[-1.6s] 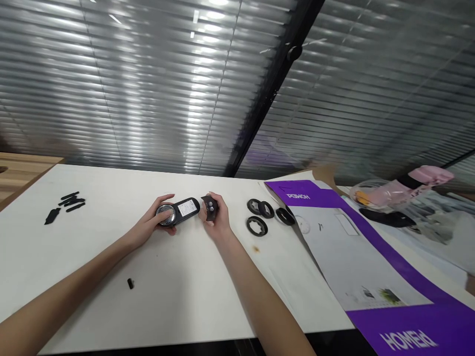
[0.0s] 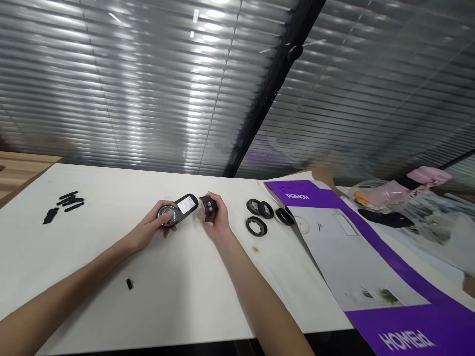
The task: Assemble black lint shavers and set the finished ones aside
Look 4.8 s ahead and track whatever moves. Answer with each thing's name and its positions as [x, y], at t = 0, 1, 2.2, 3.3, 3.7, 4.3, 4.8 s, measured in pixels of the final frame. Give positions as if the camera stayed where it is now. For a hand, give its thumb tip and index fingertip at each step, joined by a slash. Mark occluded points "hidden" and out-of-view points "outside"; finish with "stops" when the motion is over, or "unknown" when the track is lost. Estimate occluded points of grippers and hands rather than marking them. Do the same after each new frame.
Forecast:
black lint shaver body: [178, 210] [180, 213] [179, 212] [179, 212] [179, 213] [179, 220] [177, 223]
dark translucent lint container: [209, 208] [209, 208] [207, 209] [205, 207] [195, 206] [192, 214] [189, 218]
left hand: [172, 209]/[176, 209] [161, 199]/[177, 212] [166, 222]/[176, 212] [166, 222]/[175, 213] [166, 222]/[170, 209] [183, 233]/[186, 210] [184, 241]/[187, 212]
right hand: [207, 191]/[211, 203] [206, 192]/[210, 204] [204, 193]/[209, 206] [204, 191]/[210, 204] [189, 197]/[200, 203] [185, 202]/[191, 212] [184, 205]/[186, 213]

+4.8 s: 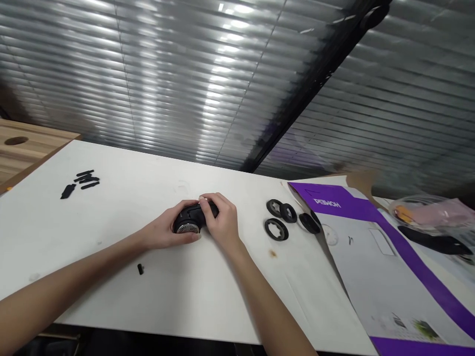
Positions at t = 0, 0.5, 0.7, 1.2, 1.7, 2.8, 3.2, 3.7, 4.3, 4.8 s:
dark translucent lint container: [204, 212] [203, 214] [202, 214] [203, 212] [205, 211] [208, 212] [208, 215] [210, 214] [206, 214] [203, 222]
left hand: [198, 235]/[203, 205] [197, 230]/[199, 204] [198, 228]/[199, 203] [199, 239]/[199, 208] [198, 230]/[201, 202] [198, 224]/[198, 200] [197, 218]/[198, 201] [198, 220]/[198, 201] [200, 234]/[202, 206] [198, 242]/[205, 202]
right hand: [200, 197]/[201, 206] [207, 195]/[202, 210] [207, 194]/[201, 207] [204, 197]/[202, 211] [208, 191]/[207, 201] [222, 198]/[210, 201] [222, 201]/[211, 207] [228, 187]/[215, 204] [219, 185]/[208, 198] [217, 195]/[203, 209]

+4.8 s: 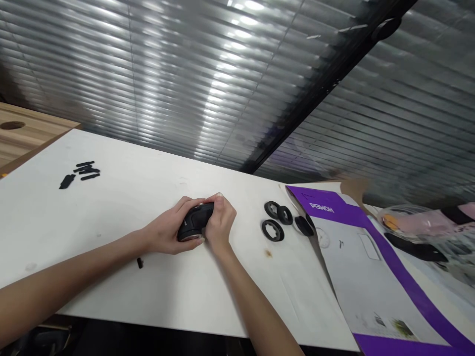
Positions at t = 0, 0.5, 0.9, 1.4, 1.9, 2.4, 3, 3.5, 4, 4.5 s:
black lint shaver body: [195, 219] [194, 205] [192, 207] [192, 209] [192, 209] [191, 209] [195, 203] [198, 196] [192, 199] [193, 202]
dark translucent lint container: [204, 220] [207, 203] [204, 206] [204, 207] [203, 207] [203, 207] [208, 198] [210, 203] hidden hidden
left hand: [198, 239]/[207, 200] [197, 209]/[199, 197] [184, 192]/[196, 199] [184, 194]/[194, 199] [184, 194]/[193, 199] [183, 193]/[193, 200] [188, 194]/[195, 197] [194, 206]/[189, 181] [196, 215]/[194, 198] [186, 216]/[194, 195]
right hand: [220, 194]/[204, 207] [205, 189]/[205, 190] [189, 208]/[188, 189] [187, 212]/[188, 196] [189, 212]/[187, 196] [188, 213]/[188, 197] [217, 183]/[209, 183] [217, 179]/[215, 199] [211, 187]/[206, 184] [197, 191]/[206, 197]

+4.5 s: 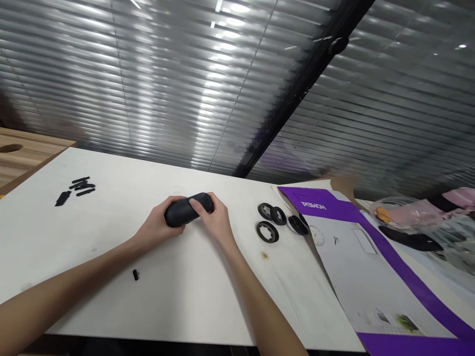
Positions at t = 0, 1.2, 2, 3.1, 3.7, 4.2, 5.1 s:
black battery cover: [202, 203] [222, 197] [223, 198] [218, 205] [211, 202] [204, 207] [201, 212]
right hand: [190, 198]/[199, 204] [211, 189]/[214, 191] [212, 190]/[217, 189] [211, 198]/[207, 187] [204, 195]/[207, 190] [194, 202]/[198, 201] [191, 206]/[190, 201]

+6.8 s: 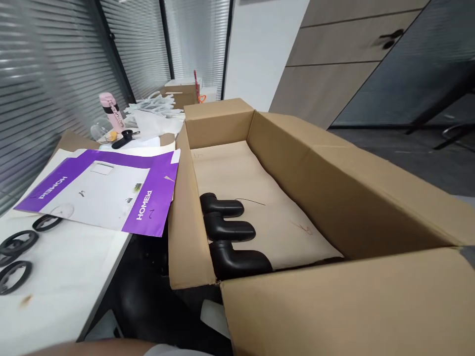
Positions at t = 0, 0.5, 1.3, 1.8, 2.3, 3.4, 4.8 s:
black plastic ring: [14, 277] [14, 277] [14, 277] [13, 271] outside outside outside

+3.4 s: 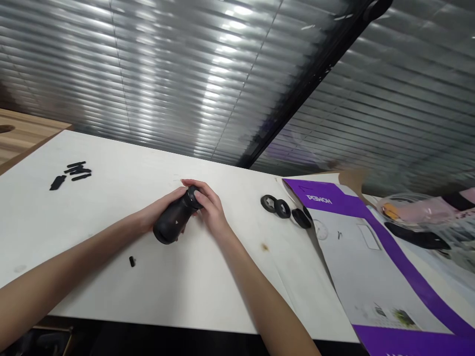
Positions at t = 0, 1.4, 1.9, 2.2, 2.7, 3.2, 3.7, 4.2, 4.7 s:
black lint shaver body: [176, 217] [175, 224] [175, 227] [178, 226] [183, 221] [174, 220] [178, 228] [180, 232] [186, 216]
dark translucent lint container: [170, 227] [169, 236] [173, 240] [176, 238] [185, 235] [172, 233] [177, 241] [181, 245] [183, 227]
black plastic ring: [195, 197] [192, 201] [192, 203] [193, 201] [198, 201] [192, 205] [200, 210] [198, 213] [206, 205]
left hand: [190, 186]/[194, 206] [195, 194]/[198, 198] [195, 198]/[199, 195] [197, 194]/[199, 195] [194, 191]/[196, 195] [192, 188]/[192, 200] [196, 194]/[201, 203] [196, 199]/[197, 195] [194, 190]/[201, 193]
right hand: [195, 191]/[184, 183] [197, 196]/[186, 175] [197, 193]/[183, 190] [196, 188]/[184, 191] [201, 188]/[192, 190] [193, 192]/[180, 185] [205, 179]/[183, 190] [187, 191]/[181, 192] [204, 180]/[200, 187]

